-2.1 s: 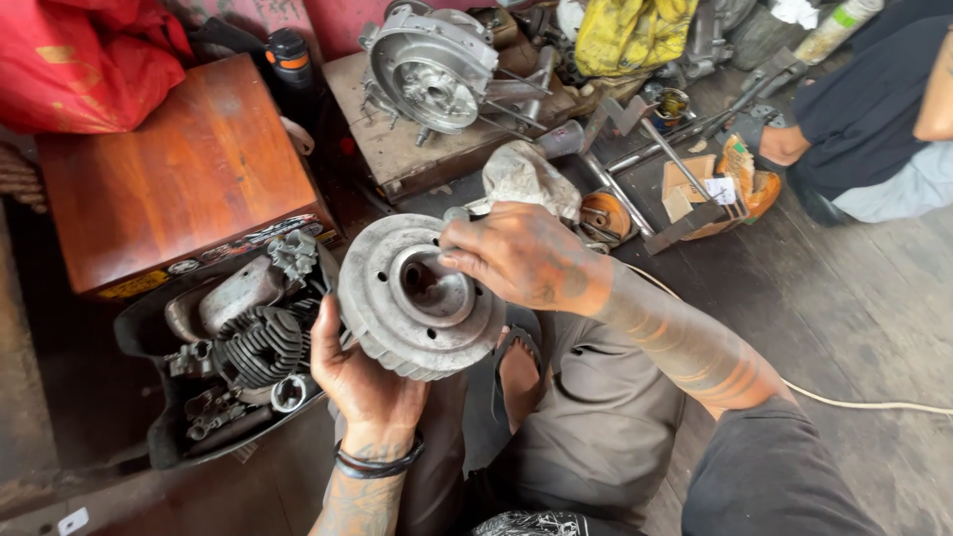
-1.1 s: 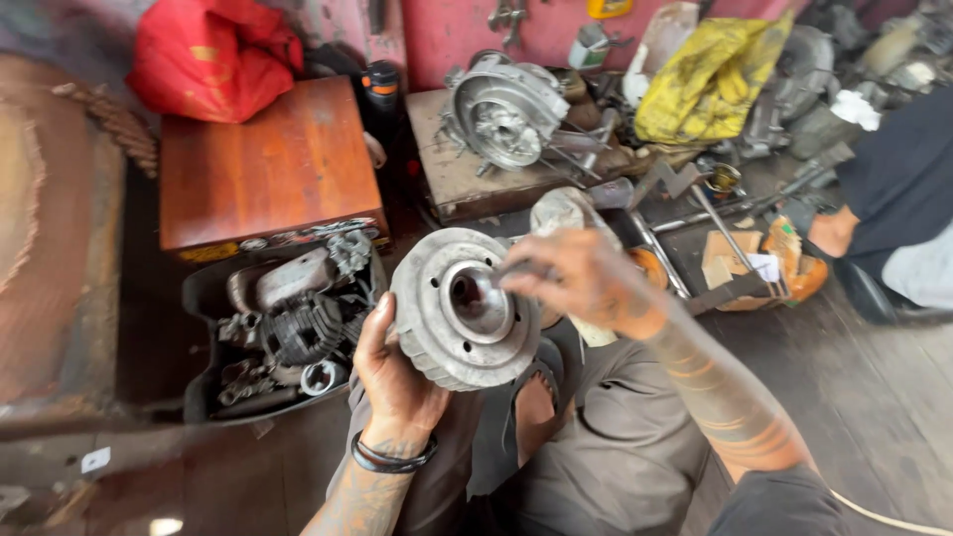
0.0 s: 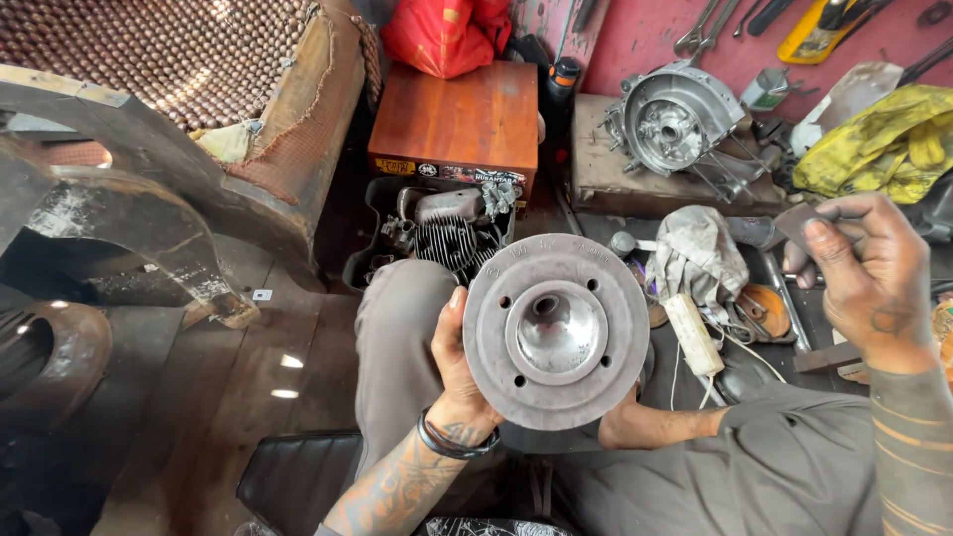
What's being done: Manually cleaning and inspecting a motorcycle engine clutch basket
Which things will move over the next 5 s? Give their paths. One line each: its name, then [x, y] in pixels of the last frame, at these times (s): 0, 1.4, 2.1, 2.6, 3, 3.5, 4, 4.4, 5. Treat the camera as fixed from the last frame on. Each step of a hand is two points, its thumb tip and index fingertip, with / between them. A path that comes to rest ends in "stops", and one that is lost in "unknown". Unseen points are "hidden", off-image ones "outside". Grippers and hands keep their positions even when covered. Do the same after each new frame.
round finned grey metal engine part: [555, 331] [666, 231] [656, 220] [643, 203] [637, 203] [640, 208] [639, 218] stops
small piece of sandpaper: [798, 226] [708, 190] [712, 197] [661, 210] [648, 209] [651, 214] [651, 222] [637, 225] [643, 228]
left hand: [456, 297]/[511, 285] [643, 173]/[657, 199] [622, 226]/[628, 171] [648, 239]/[621, 166] [642, 239]/[614, 169] [649, 248]/[617, 169] [648, 258]/[616, 180] [639, 248]/[611, 182] [640, 242]/[618, 190]
right hand: [811, 234]/[824, 218] [712, 174]/[712, 179] [717, 199]/[708, 200] [667, 216]/[676, 205] [658, 219]/[656, 214] [659, 224]/[660, 215] [657, 228]/[658, 221] [645, 234]/[644, 229] [649, 234]/[650, 225]

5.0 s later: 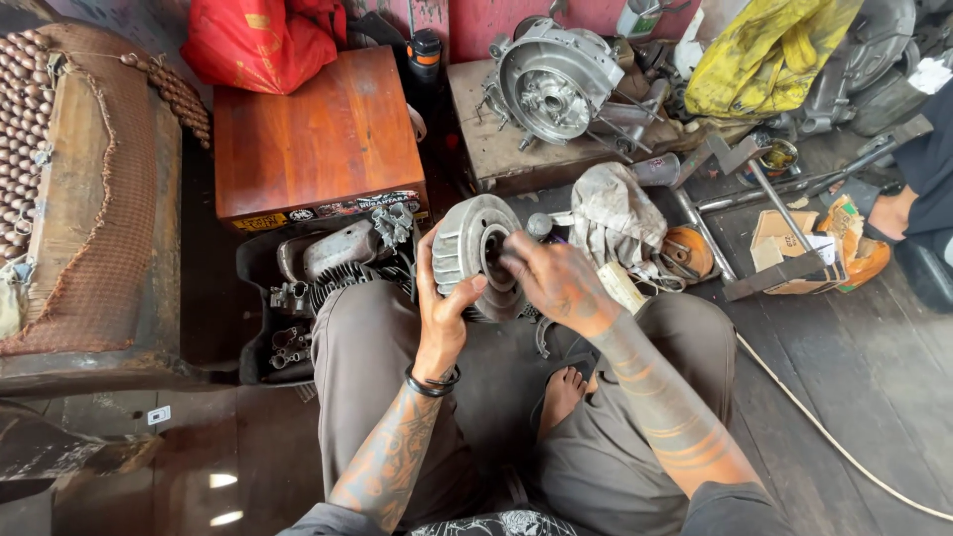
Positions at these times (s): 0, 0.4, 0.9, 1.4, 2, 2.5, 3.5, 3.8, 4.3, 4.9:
right hand: [508, 258]/[507, 247] [512, 248]/[513, 242] [506, 261]/[505, 258] [504, 261]/[515, 257] [512, 252]/[522, 259] [518, 245]/[523, 261] [516, 243]/[528, 255] [511, 253]/[522, 261] stops

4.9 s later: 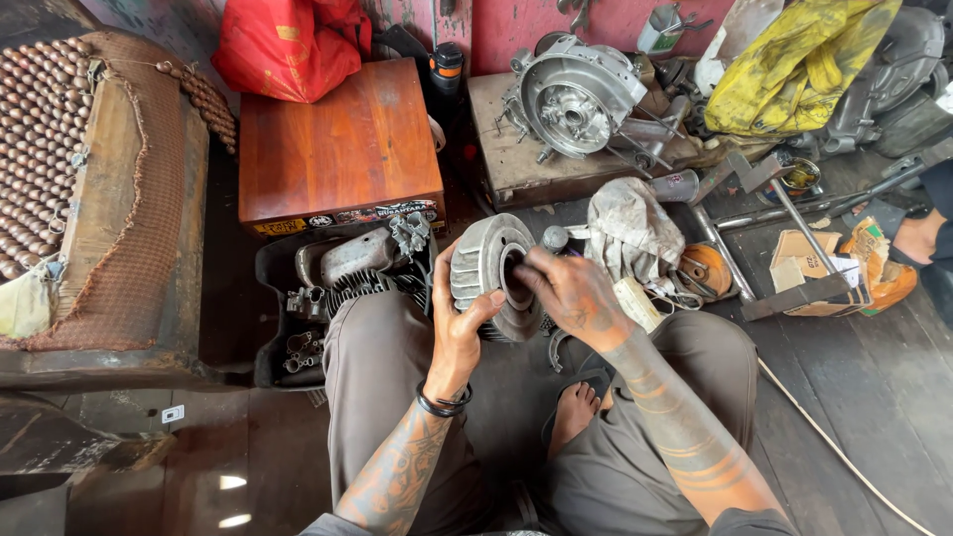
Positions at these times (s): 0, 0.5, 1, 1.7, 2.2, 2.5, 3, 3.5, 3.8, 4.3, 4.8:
right hand: [525, 266]/[531, 275] [534, 257]/[539, 267] [532, 264]/[538, 274] [537, 260]/[544, 265] [527, 270]/[531, 276] [525, 276]/[533, 281] [535, 259]/[539, 262] [517, 281]/[530, 276] [518, 281]/[529, 280] [533, 263]/[545, 258] [520, 274]/[525, 278]

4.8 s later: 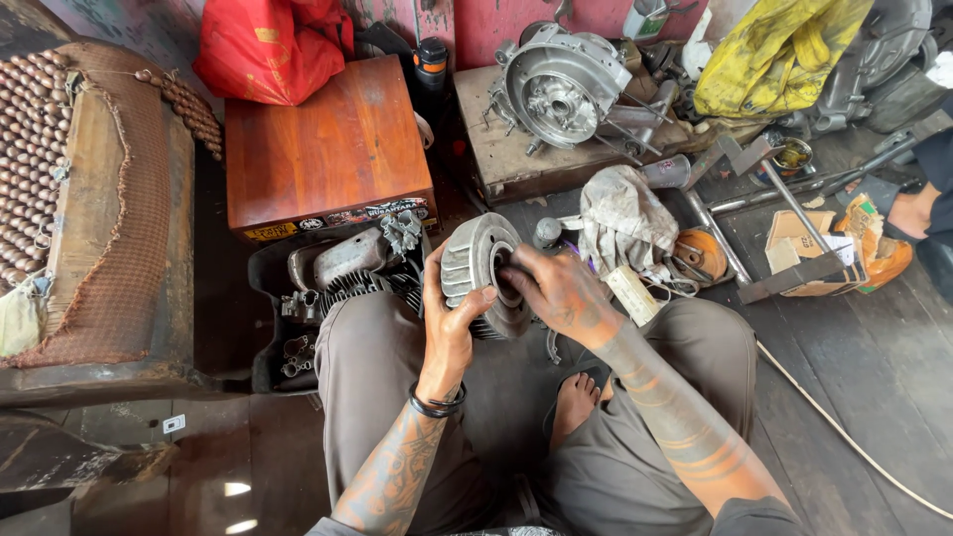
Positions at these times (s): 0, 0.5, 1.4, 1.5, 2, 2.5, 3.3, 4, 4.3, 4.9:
small piece of sandpaper: [503, 265] [512, 255] [515, 253] [511, 260] [512, 263] [516, 252] [521, 259] [523, 251] [515, 260] [517, 260]
right hand: [509, 267]/[515, 272] [518, 256]/[523, 260] [525, 253]/[528, 260] [520, 263]/[529, 269] [519, 266]/[526, 269] [525, 255]/[528, 261] [525, 259]/[525, 248] [533, 249]/[526, 246] [524, 260]/[519, 253] [525, 260]/[516, 257]

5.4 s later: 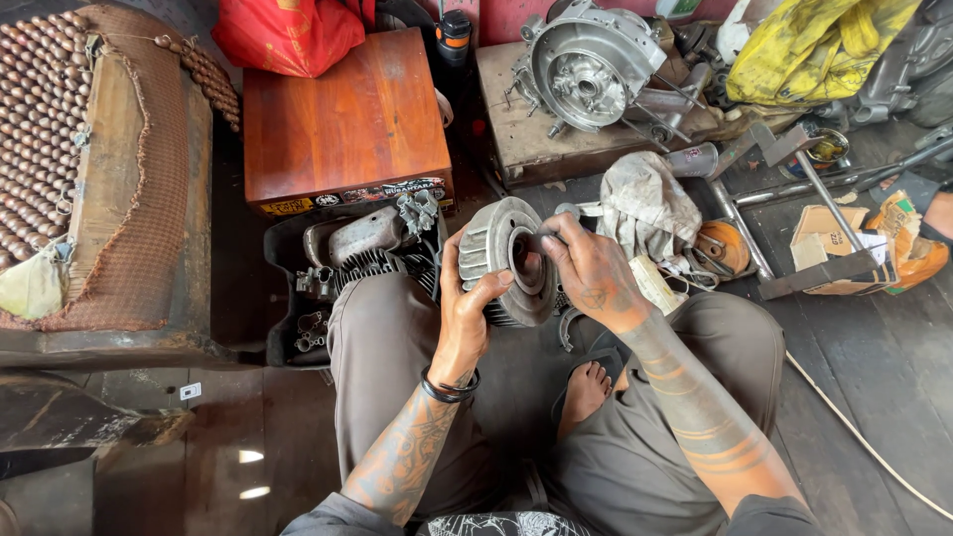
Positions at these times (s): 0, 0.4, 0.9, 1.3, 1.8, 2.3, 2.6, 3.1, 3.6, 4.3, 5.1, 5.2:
right hand: [549, 238]/[545, 234] [543, 249]/[538, 247] [547, 238]/[543, 234] [545, 255]/[539, 252] [544, 253]/[540, 251] [550, 248]/[543, 243] [548, 243]/[551, 234] [555, 239]/[558, 238] [553, 241]/[554, 238] [544, 252]/[541, 250] [545, 257]/[544, 256] [551, 244]/[553, 241]

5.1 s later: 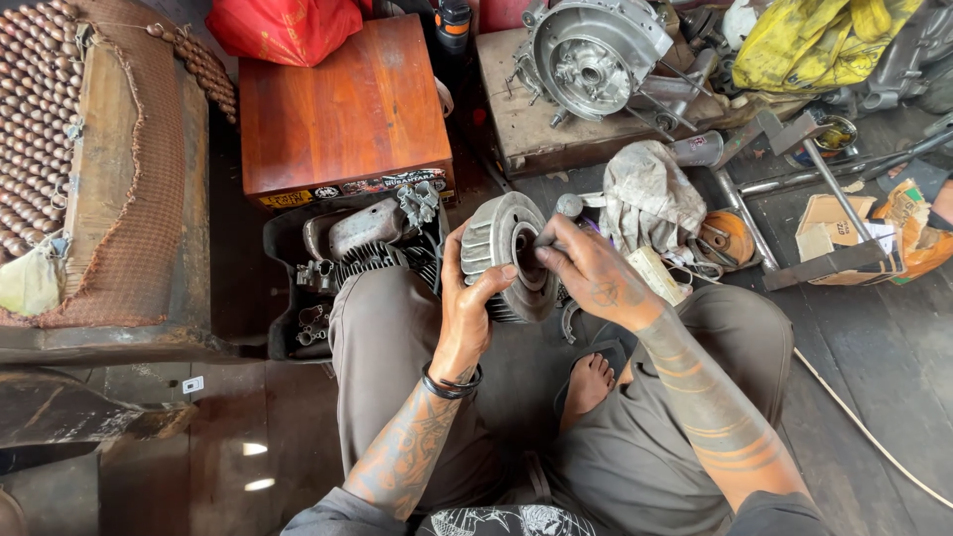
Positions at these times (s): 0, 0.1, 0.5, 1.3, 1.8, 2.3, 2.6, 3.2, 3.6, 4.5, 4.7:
round finned grey metal engine part: [509, 256] [509, 256] [509, 256] [510, 256] [509, 256] [508, 256] [507, 254] [516, 266] [404, 301] [301, 473] [326, 432]
small piece of sandpaper: [538, 244] [545, 235] [540, 243] [539, 242] [539, 245] [539, 244] [547, 237] [562, 256] [791, 224] [874, 277] [856, 268]
left hand: [517, 271]/[485, 220] [518, 271]/[488, 220] [517, 271]/[485, 219] [517, 270]/[485, 217] [517, 271]/[485, 217] [514, 269]/[485, 219] [513, 268]/[484, 219] [523, 276]/[495, 223] [326, 343]/[335, 333] outside/[238, 458] [245, 511]/[270, 417]
right hand: [545, 250]/[544, 248] [551, 236]/[554, 233] [546, 248]/[547, 247] [544, 242]/[544, 240] [544, 251]/[545, 248] [546, 247]/[545, 246] [552, 239]/[553, 234] [577, 264]/[570, 257] [808, 226]/[829, 214] [885, 284]/[914, 266] [860, 281]/[889, 242]

